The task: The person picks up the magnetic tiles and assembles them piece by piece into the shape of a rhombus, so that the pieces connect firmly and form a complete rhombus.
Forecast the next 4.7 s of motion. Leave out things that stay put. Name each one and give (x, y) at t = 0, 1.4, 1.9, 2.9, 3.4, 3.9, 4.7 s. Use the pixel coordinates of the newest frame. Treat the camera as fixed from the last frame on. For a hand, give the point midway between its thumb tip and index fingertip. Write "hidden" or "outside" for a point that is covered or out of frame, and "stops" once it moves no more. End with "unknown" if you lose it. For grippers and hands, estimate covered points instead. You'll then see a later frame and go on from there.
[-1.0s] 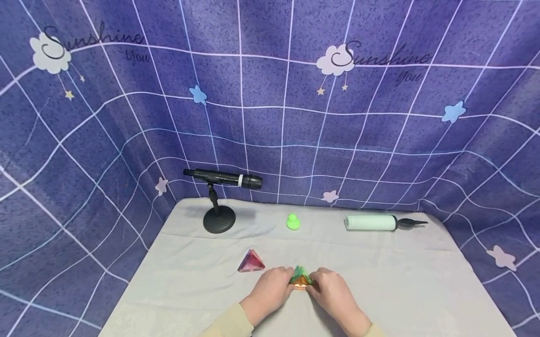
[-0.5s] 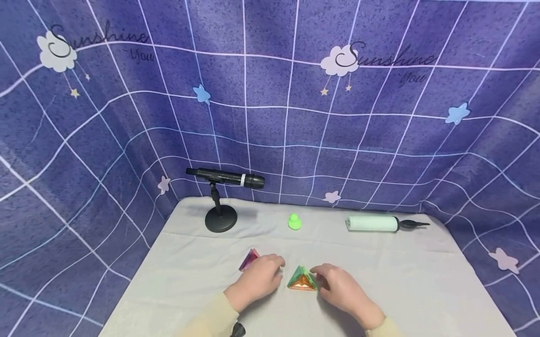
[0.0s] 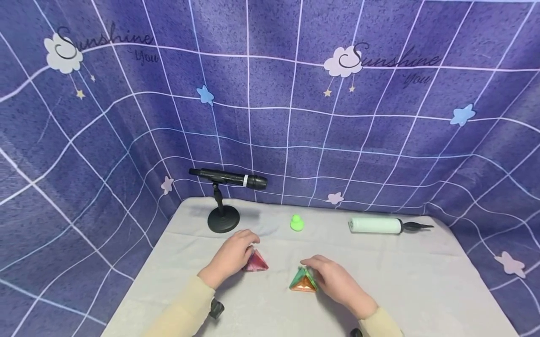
purple and pink magnetic tile pyramid: (256, 262) (259, 270) (261, 272) (274, 277) (282, 279) stops
green and orange magnetic tile pyramid: (303, 280) (309, 284) (314, 285) (305, 282) (301, 282) (300, 282) (295, 281)
left hand: (250, 245) (247, 265) (251, 272) (265, 274) (273, 276) stops
right hand: (303, 268) (310, 282) (314, 287) (303, 281) (300, 280) (298, 280) (293, 278)

